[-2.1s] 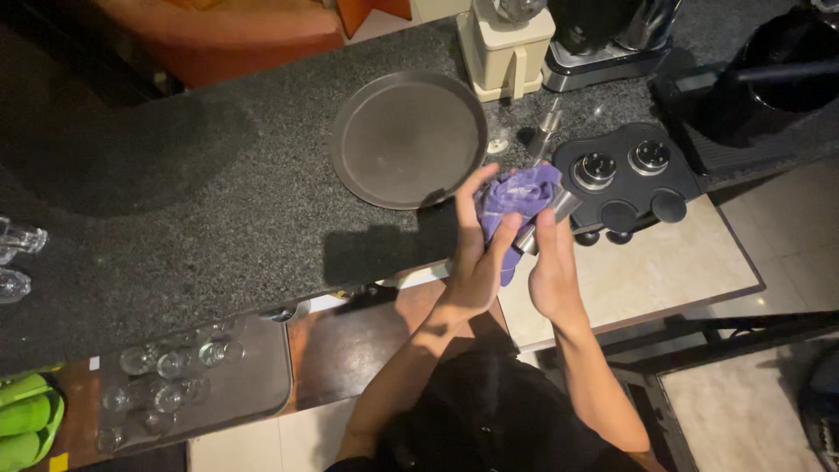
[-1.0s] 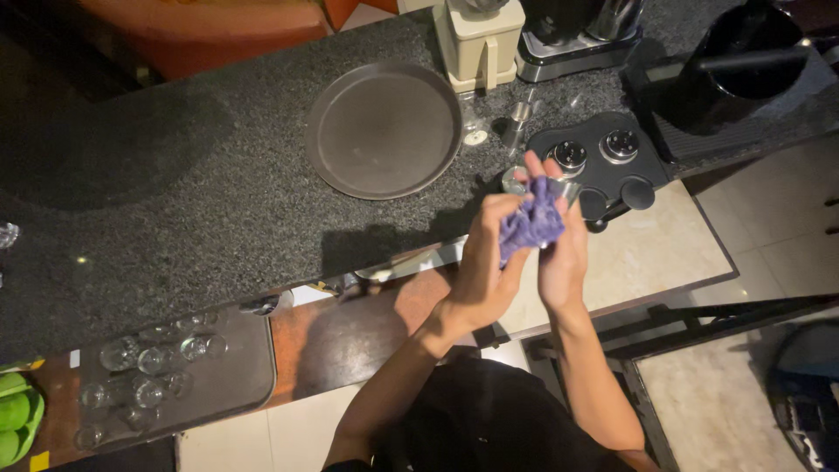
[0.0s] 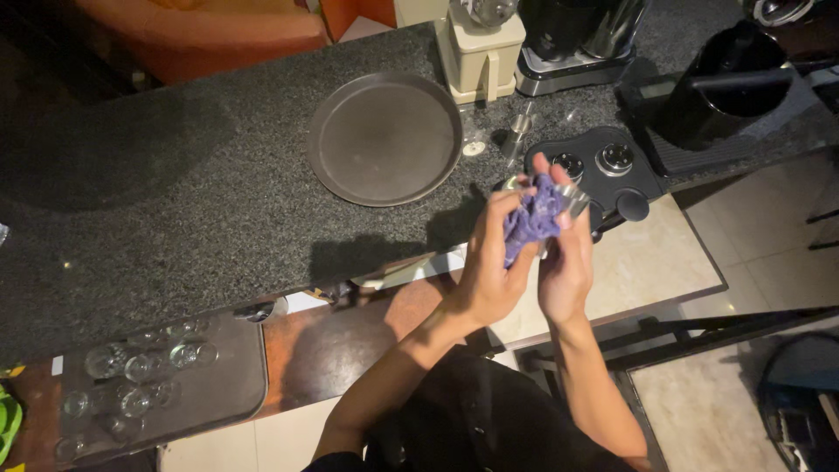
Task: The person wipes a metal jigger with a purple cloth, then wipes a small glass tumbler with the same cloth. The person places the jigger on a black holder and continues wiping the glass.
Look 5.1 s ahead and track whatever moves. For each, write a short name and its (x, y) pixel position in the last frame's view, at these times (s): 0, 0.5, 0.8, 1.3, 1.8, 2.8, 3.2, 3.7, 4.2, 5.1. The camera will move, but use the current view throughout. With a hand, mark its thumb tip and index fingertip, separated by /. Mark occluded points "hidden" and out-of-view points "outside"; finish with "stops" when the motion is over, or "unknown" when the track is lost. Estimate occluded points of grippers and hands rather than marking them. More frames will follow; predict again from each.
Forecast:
purple cloth: (534, 219) (545, 222) (527, 200) (528, 226) (526, 239) (511, 224) (516, 229) (503, 206) (510, 210) (507, 220)
metal jigger: (566, 210) (584, 189) (561, 198) (563, 195) (559, 197) (544, 213) (554, 202) (556, 188) (563, 219) (561, 223)
left hand: (535, 238)/(527, 193) (544, 240)/(539, 200) (529, 223)/(517, 178) (529, 249)/(517, 200) (525, 256)/(522, 214) (515, 240)/(506, 205) (526, 243)/(509, 213) (510, 224)/(501, 187) (498, 231)/(517, 197) (489, 234)/(523, 208)
right hand: (565, 212)/(554, 166) (589, 191)/(573, 145) (559, 200)/(541, 155) (566, 199)/(547, 160) (560, 201)/(548, 156) (542, 221)/(531, 173) (554, 208)/(548, 162) (538, 201)/(573, 142) (540, 231)/(553, 199) (544, 228)/(544, 213)

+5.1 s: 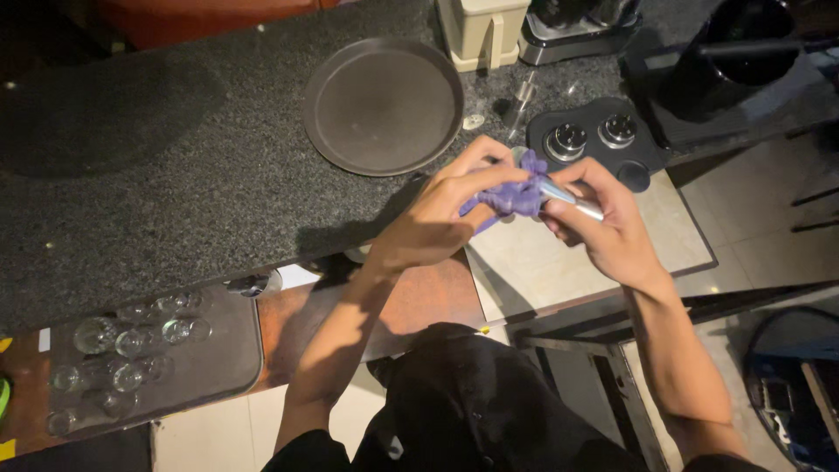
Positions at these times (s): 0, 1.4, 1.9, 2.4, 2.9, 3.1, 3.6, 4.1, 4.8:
purple cloth: (511, 194) (521, 172) (521, 174) (526, 173) (521, 177) (524, 183) (530, 178) stops
left hand: (493, 209)/(529, 182) (508, 188)/(538, 152) (502, 191)/(534, 159) (506, 189)/(531, 155) (509, 189)/(537, 161) (500, 194)/(549, 168) (504, 185)/(547, 161) (515, 195)/(551, 161) (527, 202)/(554, 168)
right hand: (548, 203)/(548, 189) (540, 194)/(565, 174) (541, 206)/(576, 176) (542, 200)/(570, 176) (538, 196)/(556, 175) (562, 191)/(558, 185) (551, 188)/(560, 179) (549, 206)/(574, 181) (579, 182)/(561, 188)

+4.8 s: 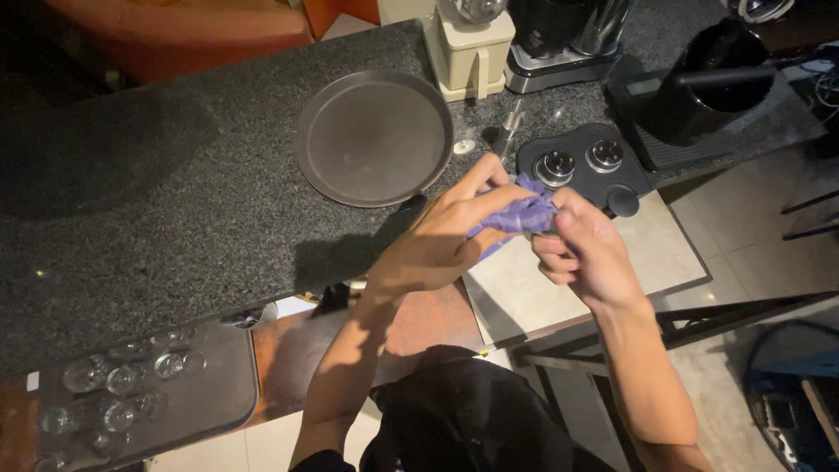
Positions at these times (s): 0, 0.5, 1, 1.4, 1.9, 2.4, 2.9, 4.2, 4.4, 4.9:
metal jigger: (554, 216) (555, 220) (562, 220) (570, 226) (571, 221) (562, 219) (568, 223) (564, 221) (573, 225) (562, 231)
left hand: (514, 230)/(540, 198) (513, 229)/(538, 194) (505, 228)/(545, 194) (507, 231)/(545, 200) (507, 242)/(557, 214) (513, 245)/(549, 215) (522, 227)/(550, 191) (533, 221)/(541, 184) (517, 238)/(535, 204) (512, 232)/(528, 204)
right hand: (565, 208)/(548, 213) (570, 207)/(546, 213) (574, 213)/(558, 214) (556, 217)/(559, 205) (577, 219)/(566, 218) (563, 222)/(558, 223) (545, 215)/(559, 202) (545, 235)/(575, 199) (557, 238)/(567, 206) (548, 248)/(566, 211)

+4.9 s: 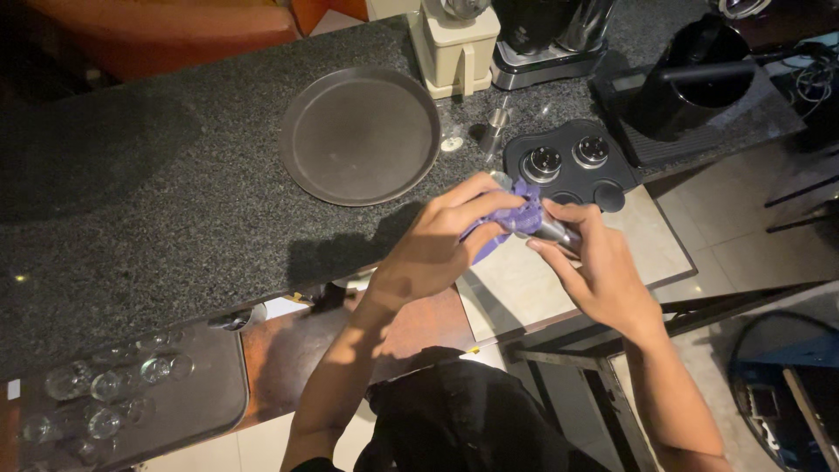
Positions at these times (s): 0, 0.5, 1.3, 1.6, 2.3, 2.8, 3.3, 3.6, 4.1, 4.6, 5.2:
purple cloth: (513, 215) (516, 216) (527, 212) (533, 224) (540, 203) (530, 202) (526, 192) (499, 198) (504, 216) (492, 246) (488, 247)
metal jigger: (554, 231) (557, 236) (565, 238) (570, 251) (577, 233) (555, 232) (559, 223) (612, 180) (569, 216) (565, 245) (549, 243)
left hand: (504, 232)/(520, 204) (506, 232)/(527, 205) (515, 232)/(535, 203) (508, 241)/(539, 218) (527, 222)/(551, 193) (514, 220)/(534, 193) (516, 207)/(529, 174) (502, 201)/(493, 168) (505, 244)/(518, 218) (504, 251)/(494, 222) (498, 259)/(498, 238)
right hand: (540, 248)/(558, 211) (538, 248)/(560, 216) (540, 250)/(561, 220) (587, 236)/(543, 219) (550, 240)/(582, 213) (535, 236)/(559, 214) (546, 224)/(547, 196) (610, 181)/(609, 161) (547, 227)/(569, 201) (547, 265)/(565, 236) (540, 262)/(530, 222)

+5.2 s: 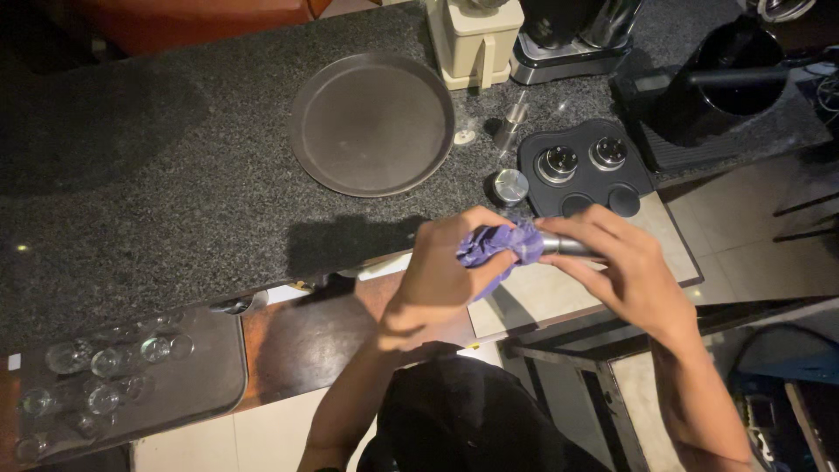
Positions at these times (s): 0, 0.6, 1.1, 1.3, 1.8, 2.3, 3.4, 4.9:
purple cloth: (499, 245) (501, 237) (491, 237) (506, 231) (495, 213) (502, 257) (505, 251) (503, 235)
left hand: (510, 259)/(511, 237) (508, 245)/(512, 221) (509, 236)/(509, 208) (514, 238)/(515, 215) (510, 216)/(499, 188) (510, 269)/(521, 242) (512, 266)/(506, 228) (497, 256)/(511, 229)
right hand: (552, 264)/(545, 222) (544, 269)/(545, 224) (538, 262)/(545, 219) (536, 253)/(540, 221) (551, 241)/(559, 197) (543, 272)/(536, 253) (530, 265)/(529, 249) (536, 255)/(542, 219)

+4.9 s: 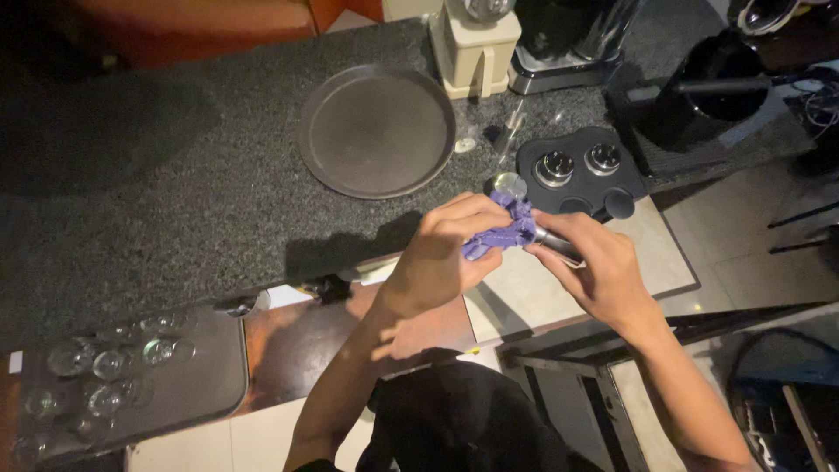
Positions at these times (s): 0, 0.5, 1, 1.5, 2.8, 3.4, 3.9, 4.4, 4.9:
purple cloth: (503, 231) (505, 229) (509, 230) (509, 233) (507, 222) (487, 206) (514, 238) (501, 227) (491, 232)
metal jigger: (557, 244) (561, 238) (564, 243) (566, 246) (569, 242) (600, 203) (581, 239) (553, 234) (548, 237)
left hand: (498, 251)/(510, 224) (506, 244)/(515, 215) (515, 244)/(523, 220) (512, 248)/(521, 224) (505, 240)/(522, 212) (495, 223)/(485, 179) (506, 267)/(522, 238) (497, 246)/(510, 222) (499, 242)/(482, 202)
right hand: (535, 252)/(541, 216) (540, 249)/(547, 218) (542, 252)/(551, 218) (539, 254)/(552, 228) (543, 248)/(554, 222) (604, 209)/(637, 179) (576, 250)/(585, 221) (540, 252)/(548, 214) (536, 253)/(537, 215)

